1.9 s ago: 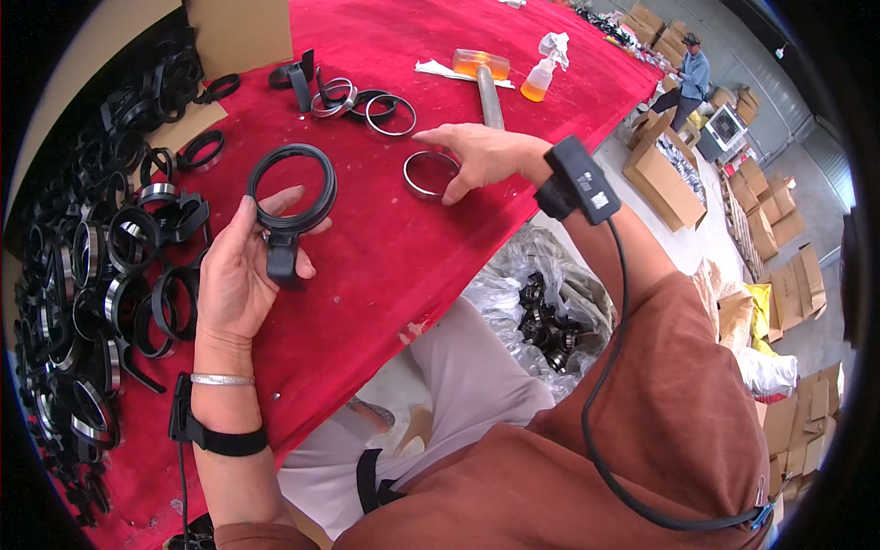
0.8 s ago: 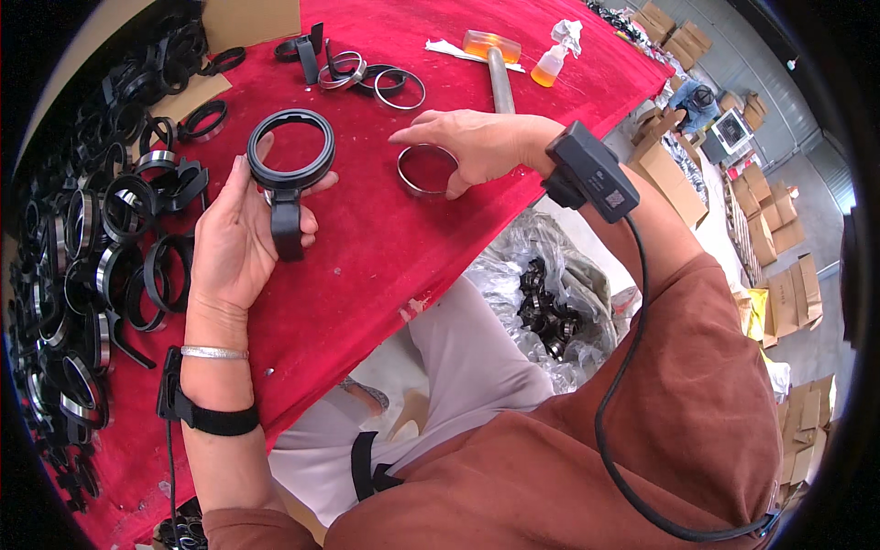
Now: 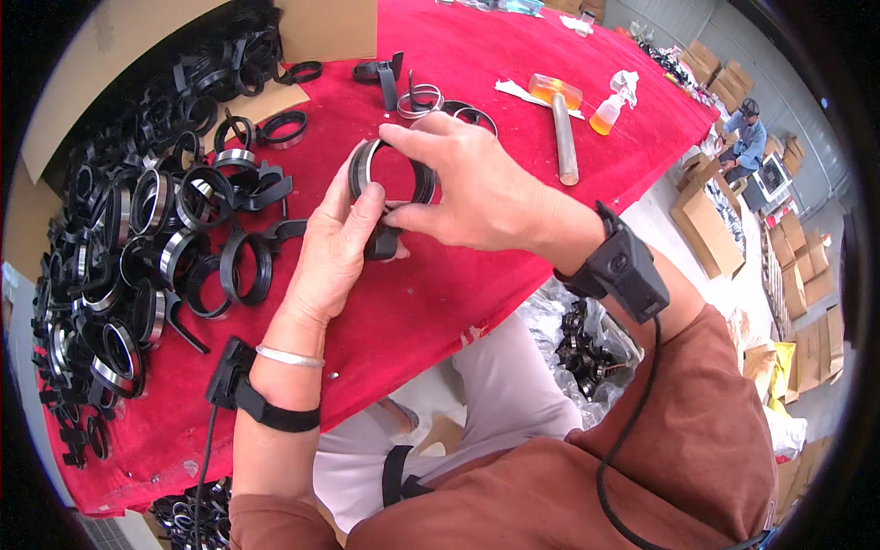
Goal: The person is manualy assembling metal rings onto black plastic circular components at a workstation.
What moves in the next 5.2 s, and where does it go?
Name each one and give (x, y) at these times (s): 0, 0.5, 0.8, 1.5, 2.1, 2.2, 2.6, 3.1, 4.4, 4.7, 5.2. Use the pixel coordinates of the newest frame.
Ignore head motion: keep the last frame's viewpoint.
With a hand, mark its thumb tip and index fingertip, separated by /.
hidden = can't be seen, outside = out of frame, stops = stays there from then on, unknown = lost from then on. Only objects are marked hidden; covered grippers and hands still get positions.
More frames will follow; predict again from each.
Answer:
black plastic ring holder: (393, 179) (386, 145) (268, 113) (269, 140) stops
silver metal ring: (393, 175) (388, 141) (269, 109) (269, 138) stops
black plastic ring holder: (388, 88) (388, 88) (354, 75) (320, 189) (341, 179) (341, 176) (357, 169) (372, 171) (338, 151) (330, 156) (347, 157)
silver metal ring: (474, 121) (474, 121) (474, 121) (474, 121) (460, 154) (463, 157) (479, 219) (420, 156) (396, 154) (371, 167) (396, 182)
left hand: (368, 179)/(374, 156) (346, 180)/(343, 162) (381, 207)/(376, 190) (320, 183)/(348, 183) (335, 180)/(360, 179) (334, 180)/(357, 178) (334, 170)/(363, 167) (326, 169)/(372, 164) (363, 174)/(342, 137) (368, 194)/(329, 144) (328, 162)/(342, 138)
right hand: (403, 207)/(394, 133) (381, 89)/(396, 133) (338, 23)/(338, 60) (427, 173)/(443, 153) (485, 175)/(450, 129) (488, 179)/(452, 130) (500, 240)/(457, 190) (431, 190)/(417, 110) (384, 149)/(412, 143) (389, 188)/(403, 129) (422, 210)/(383, 136)

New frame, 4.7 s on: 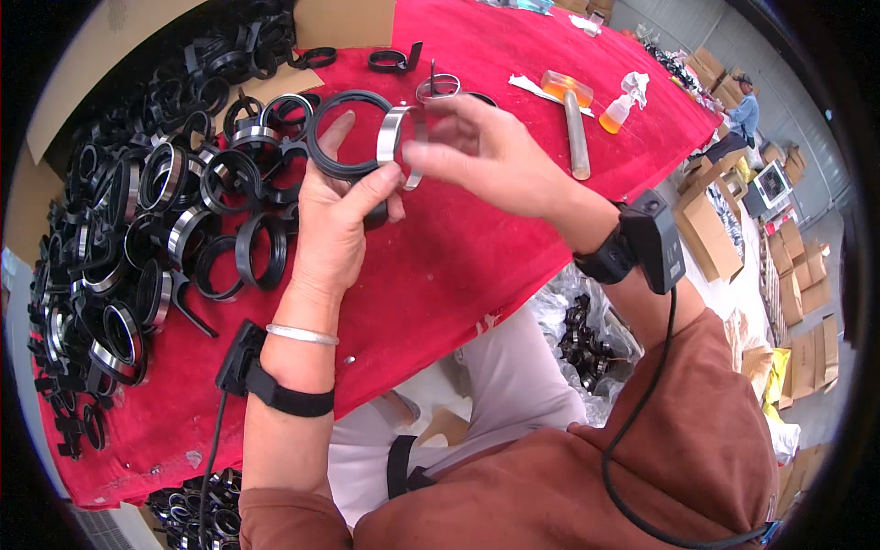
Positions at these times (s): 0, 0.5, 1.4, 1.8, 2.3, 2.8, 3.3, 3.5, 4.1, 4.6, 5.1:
black plastic ring holder: (352, 136) (373, 137) (410, 156) (404, 146) (399, 152) (394, 151) (390, 165) (405, 181) (330, 142) (292, 183) (292, 183)
silver metal ring: (401, 146) (431, 161) (411, 154) (404, 143) (399, 150) (394, 148) (403, 164) (417, 181) (334, 141) (291, 187) (291, 187)
black plastic ring holder: (388, 60) (388, 60) (388, 60) (388, 60) (388, 60) (388, 60) (388, 60) (388, 60) (396, 66) (402, 70) (359, 146)
left hand: (400, 172)/(356, 122) (360, 137)/(369, 117) (382, 145)/(412, 152) (368, 146)/(390, 157) (340, 141)/(388, 160) (337, 144)/(389, 157) (411, 175)/(389, 160) (420, 190)/(403, 178) (421, 210)/(412, 191) (388, 197)/(340, 150) (340, 159)/(366, 166)
right hand: (419, 168)/(432, 112) (451, 193)/(421, 114) (423, 99)/(421, 95) (408, 78)/(423, 135) (401, 84)/(416, 145) (401, 81)/(411, 138) (372, 121)/(394, 124) (381, 135)/(390, 131) (351, 77)/(330, 117) (405, 86)/(412, 81) (447, 151)/(453, 126)

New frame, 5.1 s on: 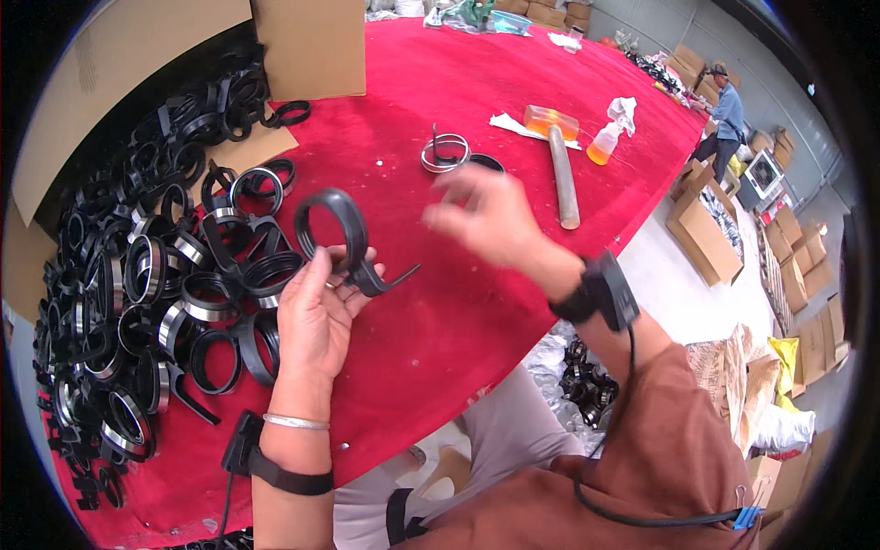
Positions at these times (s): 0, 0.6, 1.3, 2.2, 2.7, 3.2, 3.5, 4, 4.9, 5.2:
black plastic ring holder: (333, 234) (339, 230) (323, 227) (334, 245) (345, 235) (331, 258) (353, 262) (415, 276) (408, 255) (402, 247)
silver metal ring: (444, 155) (416, 176) (364, 282) (311, 402) (407, 377) (403, 308) (422, 318) (464, 294) (410, 258) (403, 248)
silver metal ring: (450, 147) (425, 165) (464, 224) (479, 255) stops
left hand: (316, 247)/(344, 250) (343, 253)/(351, 238) (366, 273)/(348, 248) (341, 312)/(364, 285) (341, 283)/(357, 267) (355, 335)/(375, 277) (368, 334)/(380, 282) (374, 278)/(402, 281) (358, 246)/(384, 216) (369, 251)/(378, 219)
right hand: (427, 224)/(433, 191) (439, 167)/(429, 160) (459, 247)/(481, 211) (365, 359)/(324, 326) (436, 342)/(395, 304) (438, 330)/(414, 267) (429, 326)/(415, 257) (465, 319)/(470, 236) (419, 292)/(417, 199) (412, 184)/(418, 208)

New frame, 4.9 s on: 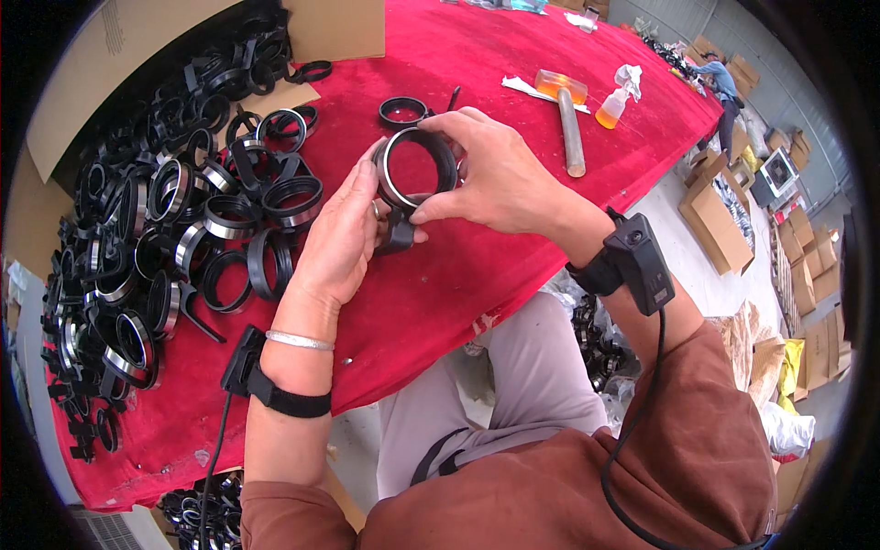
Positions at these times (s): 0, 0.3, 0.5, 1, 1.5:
black plastic ring holder: (415, 172) (410, 169) (410, 177) (276, 127) (288, 132)
silver metal ring: (417, 168) (411, 166) (410, 174) (281, 123) (290, 129)
black plastic ring holder: (403, 111) (403, 111) (403, 111) (403, 111) (358, 141)
left hand: (370, 160)/(394, 143) (380, 165)/(388, 146) (377, 164)/(395, 155) (404, 200)/(401, 192) (340, 162)/(378, 166)
right hand: (425, 207)/(424, 125) (420, 112)/(426, 142) (415, 108)/(428, 160) (367, 84)/(379, 98) (404, 125)/(404, 134)

